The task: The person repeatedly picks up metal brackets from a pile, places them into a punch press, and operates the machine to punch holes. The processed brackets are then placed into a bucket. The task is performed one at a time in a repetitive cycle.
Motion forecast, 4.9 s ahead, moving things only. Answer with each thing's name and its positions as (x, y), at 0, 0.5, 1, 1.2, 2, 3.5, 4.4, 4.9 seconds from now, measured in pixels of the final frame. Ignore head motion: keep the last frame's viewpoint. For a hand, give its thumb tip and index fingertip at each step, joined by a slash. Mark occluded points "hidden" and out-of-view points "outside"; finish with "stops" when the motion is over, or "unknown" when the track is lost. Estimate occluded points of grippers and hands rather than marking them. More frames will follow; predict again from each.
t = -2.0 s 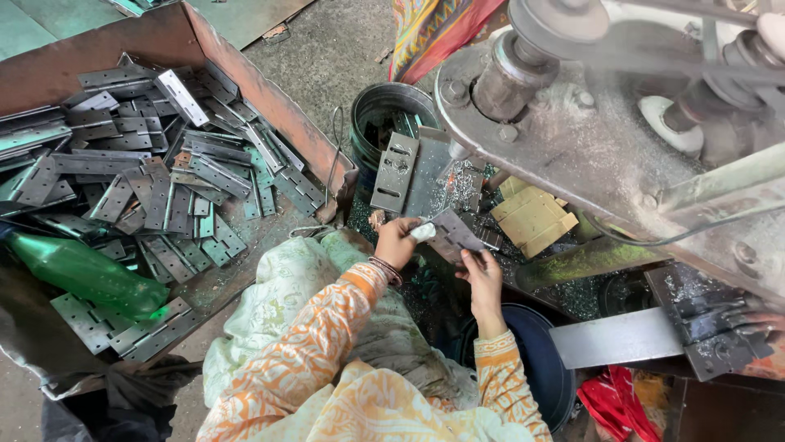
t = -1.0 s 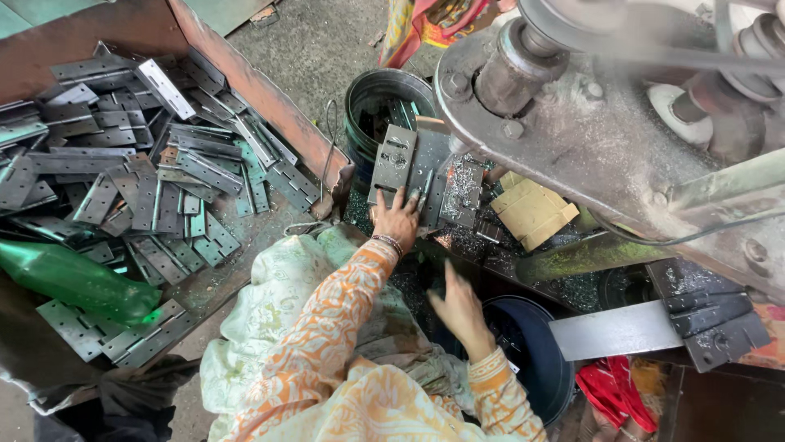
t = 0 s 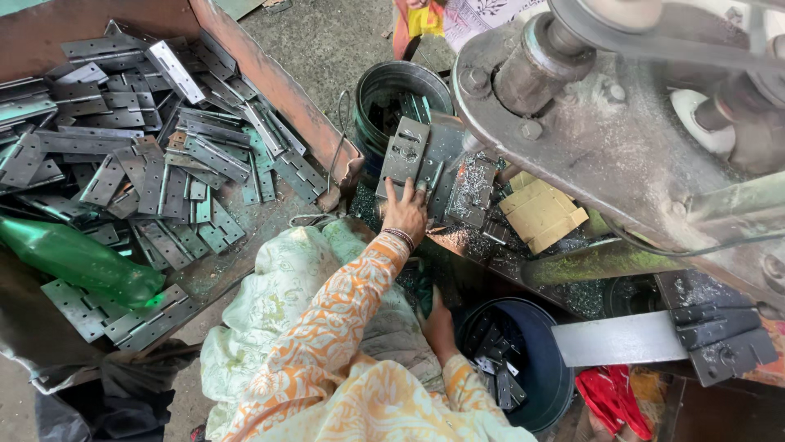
machine lever with dark green grip: (421, 290) (433, 284) (431, 285) (421, 288) (418, 285) (388, 266) (419, 272) (441, 286)
steel hinge bracket: (437, 179) (438, 169) (436, 163) (437, 163) (443, 153) hidden hidden hidden
steel hinge bracket: hidden hidden hidden hidden hidden (214, 219) (295, 192) (428, 196)
left hand: (426, 218)/(424, 201) (430, 206)/(425, 193) (426, 207)/(421, 195) (428, 206)/(424, 194) (431, 188)/(430, 172) (213, 214)/(196, 197) (266, 213)/(249, 182) (407, 213)/(399, 193)
right hand: (419, 306)/(438, 282) (432, 303)/(447, 276) (430, 303)/(446, 274) (423, 308)/(440, 280) (413, 311)/(431, 286) (427, 293)/(439, 268) stops

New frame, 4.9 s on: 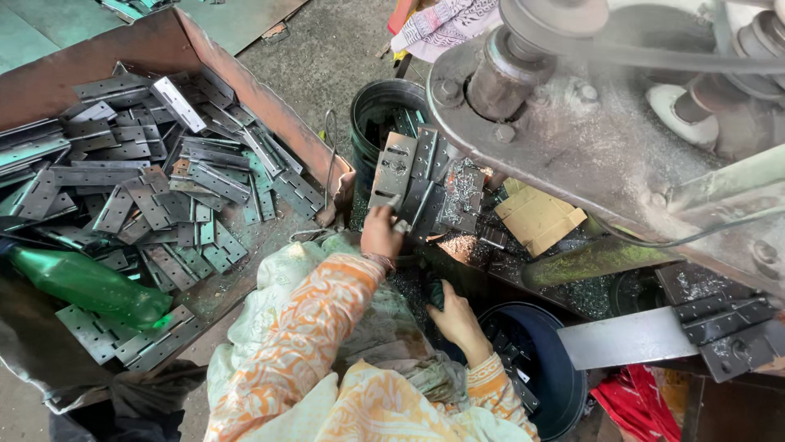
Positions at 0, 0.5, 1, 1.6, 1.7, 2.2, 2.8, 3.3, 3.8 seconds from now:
machine lever with dark green grip: (434, 292) (431, 290) (424, 292) (418, 294) (424, 292) (416, 294) (418, 287) (415, 296) (421, 290)
steel hinge bracket: (423, 205) (428, 191) (428, 191) (427, 189) (430, 189) (426, 175) (433, 158) stops
left hand: (403, 223)/(394, 204) (418, 222)/(414, 213) (420, 228)/(412, 221) (421, 224)/(415, 212) (421, 224)/(415, 214) (422, 215)/(420, 205) (427, 195)/(422, 189) (421, 202)/(419, 189) (421, 189)/(417, 180)
right hand: (429, 305)/(446, 277) (429, 306)/(445, 276) (427, 312)/(443, 281) (425, 315)/(443, 286) (431, 315)/(448, 286) (420, 315)/(436, 290) stops

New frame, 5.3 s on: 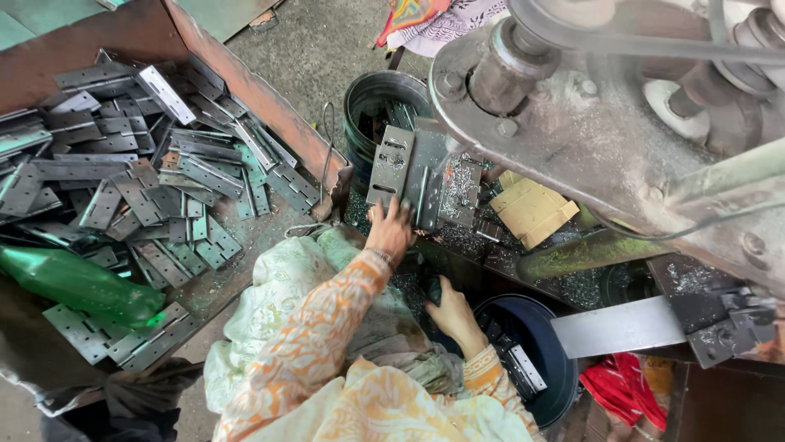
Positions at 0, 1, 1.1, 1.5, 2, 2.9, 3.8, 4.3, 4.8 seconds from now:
machine lever with dark green grip: (430, 287) (438, 303) (438, 303) (438, 303) (419, 294) (423, 292) (420, 303) (428, 288) (422, 287)
steel hinge bracket: (423, 195) (450, 203) (434, 210) (427, 198) (426, 187) (427, 168) (435, 155) hidden hidden
left hand: (411, 233)/(409, 213) (408, 204)/(408, 181) (391, 206)/(386, 169) (418, 243)/(417, 211) (419, 221)/(414, 205) (421, 200)/(416, 186) (425, 186)/(423, 174) (373, 193)/(371, 183) (207, 268)/(177, 259)
right hand: (428, 302)/(442, 274) (478, 228)/(487, 218) (455, 236)/(456, 223) (429, 250)/(431, 228) (421, 310)/(436, 281) (427, 311)/(443, 284) (420, 321)/(437, 297) (431, 307)/(444, 283) (428, 308)/(440, 287)

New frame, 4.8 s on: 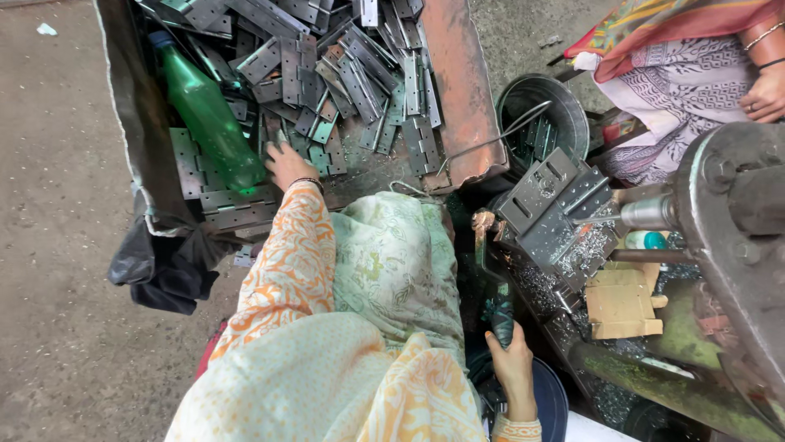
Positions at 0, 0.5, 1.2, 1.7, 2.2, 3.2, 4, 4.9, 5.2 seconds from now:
machine lever with dark green grip: (500, 314) (501, 313) (515, 325) (513, 325) (486, 314) (486, 314) (479, 313) (517, 328) (512, 331)
steel hinge bracket: (285, 141) (305, 152) (547, 237) (558, 225) (559, 221) (579, 202) (592, 190) (556, 238) (544, 272)
left hand: (303, 165)/(283, 141) (316, 158)/(279, 144) (528, 240)/(530, 209) (528, 250)/(531, 231) (536, 251)/(535, 228) (553, 231)/(555, 214) (560, 212)/(564, 198) (524, 257)/(534, 244) (515, 250)/(523, 241)
right hand: (487, 332)/(506, 319) (487, 328)/(506, 314) (490, 328)/(516, 312) (487, 328)/(513, 314) (469, 327)/(499, 312) (462, 325)/(492, 311) (454, 325)/(482, 313) (482, 319)/(511, 306) (530, 296)/(548, 287)

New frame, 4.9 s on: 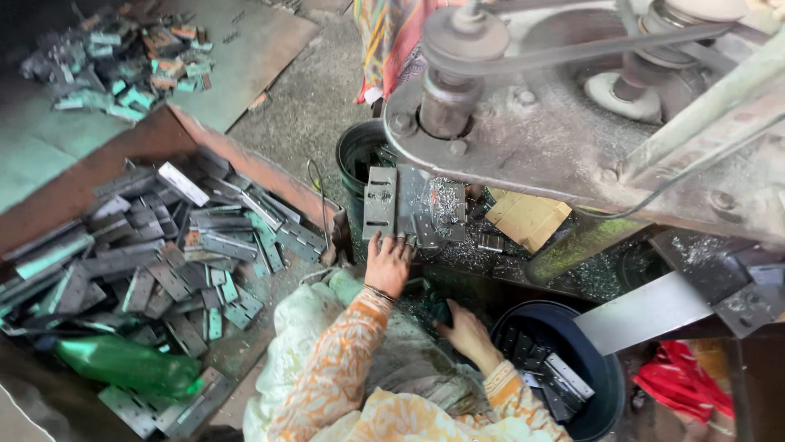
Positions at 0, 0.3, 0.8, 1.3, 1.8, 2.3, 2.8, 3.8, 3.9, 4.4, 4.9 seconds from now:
steel hinge bracket: (415, 228) (437, 253) (414, 232) (412, 225) (413, 211) (416, 209) (417, 203) hidden hidden hidden hidden
steel hinge bracket: hidden hidden hidden hidden hidden hidden hidden hidden hidden (219, 299) (250, 290)
left hand: (407, 257)/(407, 243) (401, 257)/(402, 247) (407, 253)/(398, 226) (409, 253)/(403, 243) (406, 240)/(403, 233) (408, 232)/(406, 223) (410, 220)/(409, 211) (337, 244)/(331, 232) (294, 270)/(290, 254) (231, 298)/(200, 303) (256, 304)/(231, 299)
right hand: (437, 321)/(449, 294) (447, 277)/(455, 260) (430, 265)/(426, 252) (440, 346)/(449, 305) (442, 342)/(450, 307) (439, 335)/(450, 303) (435, 339)/(446, 308) (450, 332)/(455, 305) (446, 333)/(452, 306) (449, 334)/(460, 306) (448, 330)/(454, 303)

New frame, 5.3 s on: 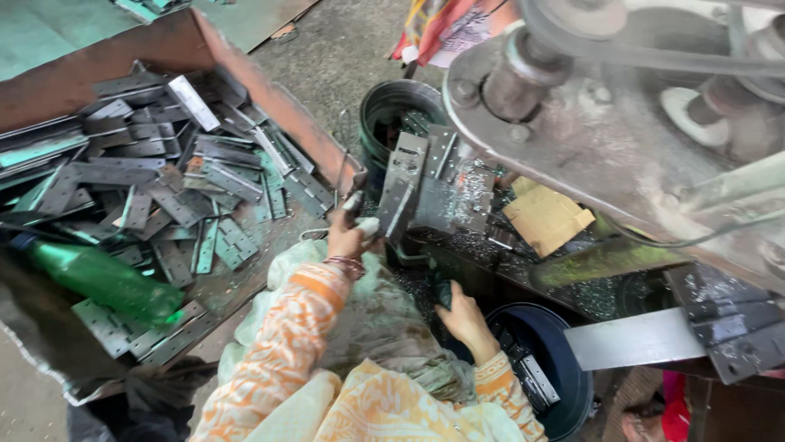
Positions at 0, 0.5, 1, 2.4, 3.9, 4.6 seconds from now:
machine lever with dark green grip: (440, 289) (446, 291) (441, 293) (430, 298) stops
steel hinge bracket: (396, 209) (436, 205) (441, 193) (441, 184) (445, 167) (451, 152)
left hand: (369, 228)/(360, 201) (427, 236)/(425, 215) (433, 226)/(428, 217) (435, 217)/(427, 208) (435, 206)/(434, 194) (441, 184)/(438, 175)
right hand: (437, 306)/(454, 280) (441, 307)/(458, 278) (439, 313)/(456, 286) (426, 312)/(443, 286) stops

